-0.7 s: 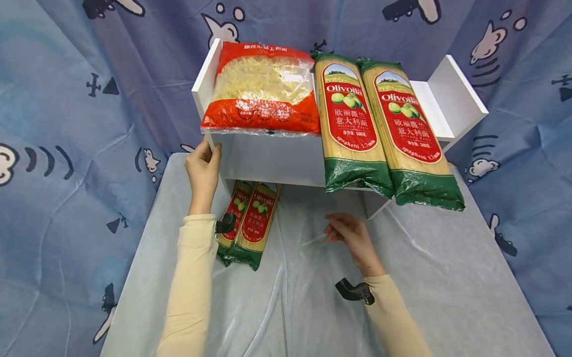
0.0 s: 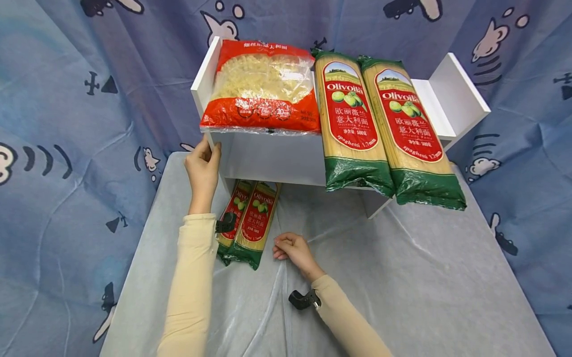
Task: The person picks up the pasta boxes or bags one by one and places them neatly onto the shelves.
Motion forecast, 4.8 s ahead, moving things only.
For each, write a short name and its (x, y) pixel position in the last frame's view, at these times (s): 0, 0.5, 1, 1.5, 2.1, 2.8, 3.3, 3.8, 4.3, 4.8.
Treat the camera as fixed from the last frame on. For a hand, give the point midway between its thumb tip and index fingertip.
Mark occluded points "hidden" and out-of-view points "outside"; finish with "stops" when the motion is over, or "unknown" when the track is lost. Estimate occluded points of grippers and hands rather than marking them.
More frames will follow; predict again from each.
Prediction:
green and red spaghetti packet: (257, 217) (257, 217) (257, 218) (258, 218) (269, 223) (266, 223) (271, 224) (271, 225) (280, 234) (284, 258)
right hand: (285, 239) (275, 239) (272, 239) (273, 239) (284, 242) (276, 240) (284, 240) (279, 237) (287, 246) (292, 268)

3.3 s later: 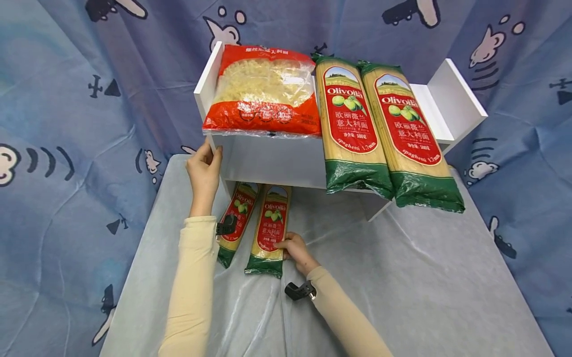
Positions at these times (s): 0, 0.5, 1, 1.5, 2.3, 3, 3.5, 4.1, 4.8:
green and red spaghetti packet: (272, 226) (271, 227) (280, 236) (284, 259) (286, 286) (301, 254) (294, 226) (289, 195) (288, 193)
right hand: (284, 242) (280, 239) (287, 248) (292, 271) (302, 305) (314, 273) (305, 244) (299, 212) (297, 208)

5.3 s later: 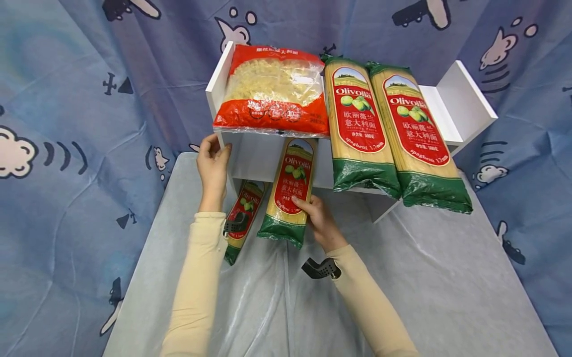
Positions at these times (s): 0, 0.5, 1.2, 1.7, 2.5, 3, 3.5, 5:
green and red spaghetti packet: (243, 214) (243, 214) (243, 214) (243, 214) (243, 214) (243, 213) (244, 216) (258, 235)
right hand: (301, 198) (301, 197) (302, 216) (270, 230) (256, 229) (256, 229) (257, 229) (270, 238)

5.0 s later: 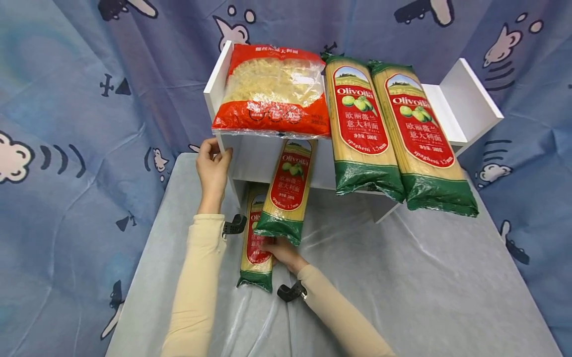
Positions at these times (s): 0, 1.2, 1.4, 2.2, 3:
green and red spaghetti packet: (258, 237) (313, 269) (323, 271) (347, 277) hidden
right hand: (271, 239) (325, 272) (335, 275) (360, 285) unknown

